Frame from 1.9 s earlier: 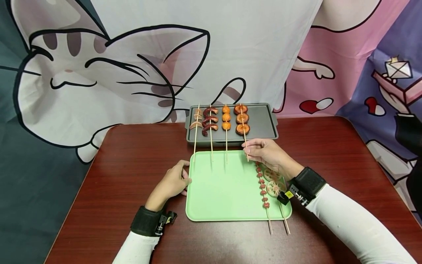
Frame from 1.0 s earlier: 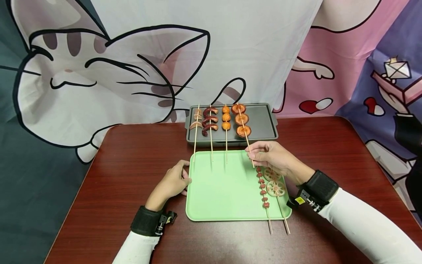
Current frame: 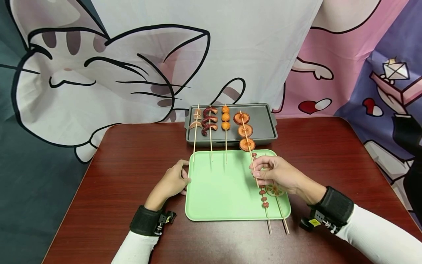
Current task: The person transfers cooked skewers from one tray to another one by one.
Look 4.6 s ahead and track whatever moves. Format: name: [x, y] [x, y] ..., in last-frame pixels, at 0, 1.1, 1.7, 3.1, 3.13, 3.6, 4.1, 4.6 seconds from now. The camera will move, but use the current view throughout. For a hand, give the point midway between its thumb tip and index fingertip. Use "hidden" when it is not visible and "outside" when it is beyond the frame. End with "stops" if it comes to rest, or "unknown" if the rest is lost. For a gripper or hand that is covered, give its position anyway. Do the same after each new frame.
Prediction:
mushroom skewer: [247, 144] [251, 164] [251, 175] [249, 184] stops
right hand: [246, 172] [250, 195] [251, 208] [249, 214] stops

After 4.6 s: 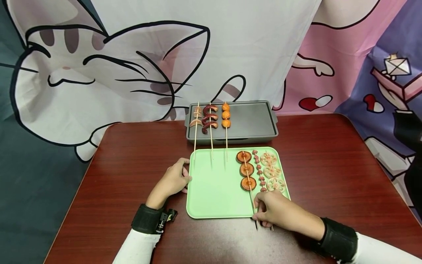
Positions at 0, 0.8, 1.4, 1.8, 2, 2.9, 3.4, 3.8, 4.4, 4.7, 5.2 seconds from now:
left hand: [187, 169] [186, 169] [186, 169] [187, 169] [187, 169] [187, 169] [186, 169] [186, 169] [180, 163] [176, 155] [183, 143]
right hand: [248, 214] [250, 208] [260, 178] [268, 166] [274, 163] [275, 169] stops

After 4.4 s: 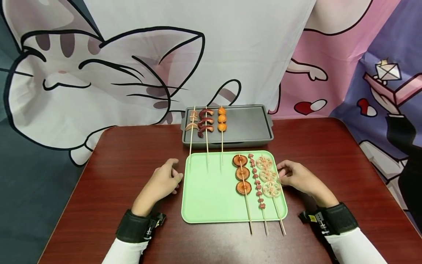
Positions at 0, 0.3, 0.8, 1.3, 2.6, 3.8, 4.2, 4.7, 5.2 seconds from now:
left hand: [176, 167] [171, 159] [179, 146] [198, 142] [219, 150] [220, 151] [220, 151] [222, 154] [221, 160]

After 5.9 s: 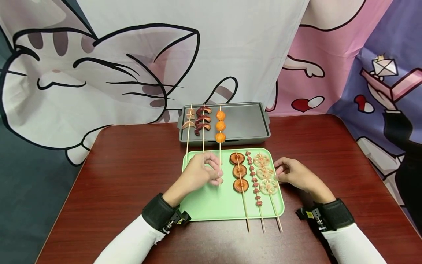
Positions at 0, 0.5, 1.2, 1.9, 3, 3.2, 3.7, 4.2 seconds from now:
orange ball skewer: [220, 138] [216, 148] [217, 166] [220, 177] stops
left hand: [216, 170] [212, 182] [212, 201] [217, 212] stops

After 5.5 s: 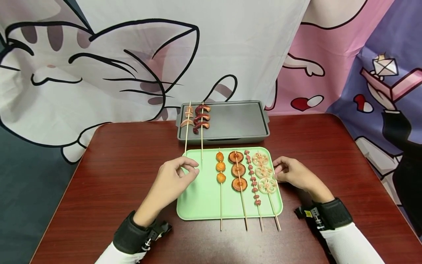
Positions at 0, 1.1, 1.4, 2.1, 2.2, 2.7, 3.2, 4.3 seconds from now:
left hand: [192, 169] [186, 138] [192, 138] [197, 144] [197, 144] [198, 146] [199, 146] [202, 148]

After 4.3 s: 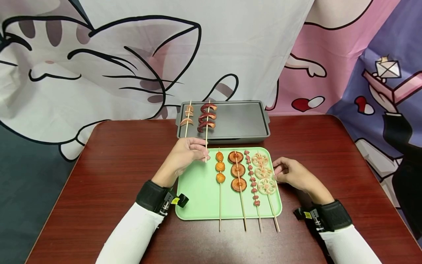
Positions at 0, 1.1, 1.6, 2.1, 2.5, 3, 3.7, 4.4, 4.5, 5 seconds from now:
octopus tentacle skewer: [207, 125] [205, 133] [207, 141] [203, 148] [201, 154] [202, 165] [203, 173] [205, 180] stops
left hand: [202, 148] [203, 161] [202, 172] [201, 179] [198, 187] [198, 198] [199, 207] [201, 213] stops

